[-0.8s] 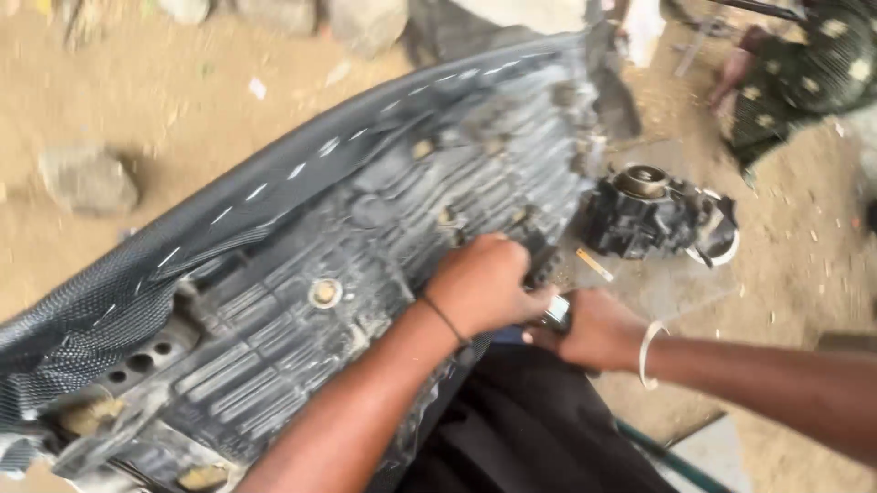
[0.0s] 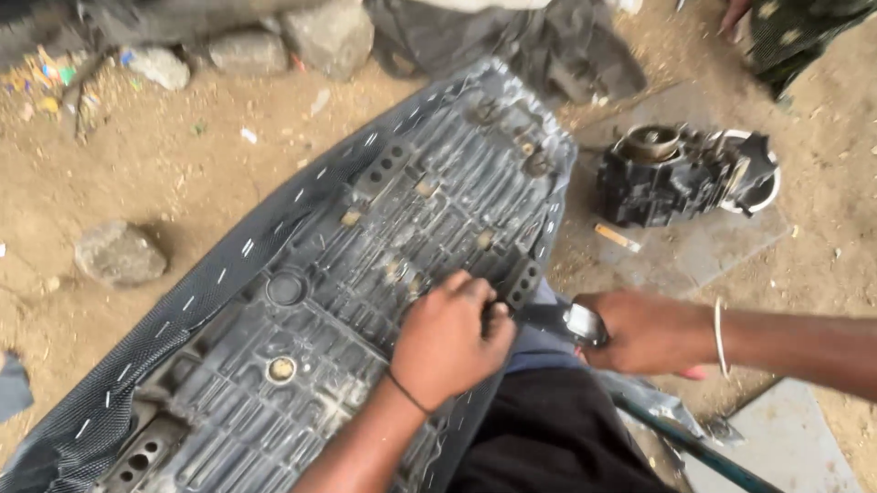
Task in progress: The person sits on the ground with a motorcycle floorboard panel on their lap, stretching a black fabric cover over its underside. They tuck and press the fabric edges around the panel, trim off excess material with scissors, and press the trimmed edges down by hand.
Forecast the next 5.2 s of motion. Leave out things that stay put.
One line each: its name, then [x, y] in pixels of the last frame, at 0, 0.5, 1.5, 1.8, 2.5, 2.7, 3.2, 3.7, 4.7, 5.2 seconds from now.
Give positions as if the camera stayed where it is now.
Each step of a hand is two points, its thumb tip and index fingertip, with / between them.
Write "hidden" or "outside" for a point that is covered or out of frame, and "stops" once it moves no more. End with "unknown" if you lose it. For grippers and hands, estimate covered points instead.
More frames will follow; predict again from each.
motorcycle seat panel with black mesh cover: [329, 322] [354, 312] [337, 340] [327, 338] [341, 308] [347, 311] [349, 327] [353, 317] [375, 313] [372, 309]
metal staple gun with red handle: [573, 323] [565, 316] [589, 329] [561, 315] [548, 292] [544, 287] [605, 300] [545, 281] [601, 290] [546, 270]
left hand: [509, 309]/[484, 303] [561, 308]/[497, 306] [530, 329]/[520, 281] [527, 347]/[536, 273] [511, 333]/[542, 269] [510, 328]/[540, 262] [512, 333]/[545, 264] [513, 348]/[520, 301] [516, 342]/[524, 302] [509, 358]/[507, 326]
right hand: [574, 358]/[570, 330] [567, 340]/[568, 323] [611, 360]/[585, 318] [571, 344]/[572, 327] [545, 322]/[565, 311] [546, 321]/[575, 318] [616, 333]/[594, 287] [557, 307]/[558, 287] [611, 311]/[595, 271] [551, 287]/[556, 269]

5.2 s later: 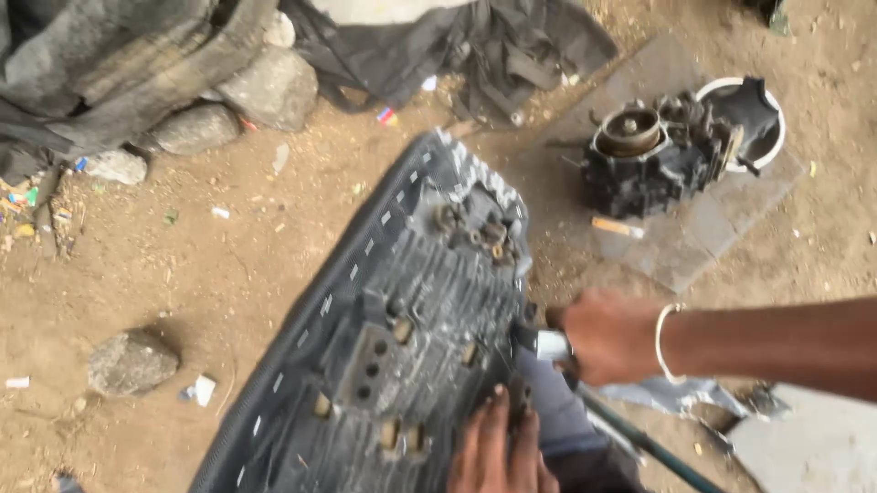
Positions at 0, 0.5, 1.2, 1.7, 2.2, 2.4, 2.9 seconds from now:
motorcycle seat panel with black mesh cover: [377, 425] [368, 427] outside outside [330, 491] [331, 488] [331, 472]
metal staple gun with red handle: [552, 344] [542, 334] [706, 418] [656, 405] [660, 401] [653, 397] [602, 348]
left hand: [531, 446]/[522, 410] [525, 444]/[520, 403] outside outside outside outside outside
right hand: [561, 368]/[563, 336] [554, 366]/[564, 332] [728, 463]/[696, 398] [677, 440]/[637, 374] [614, 406]/[647, 421] [583, 385]/[631, 407] [587, 384]/[603, 355]

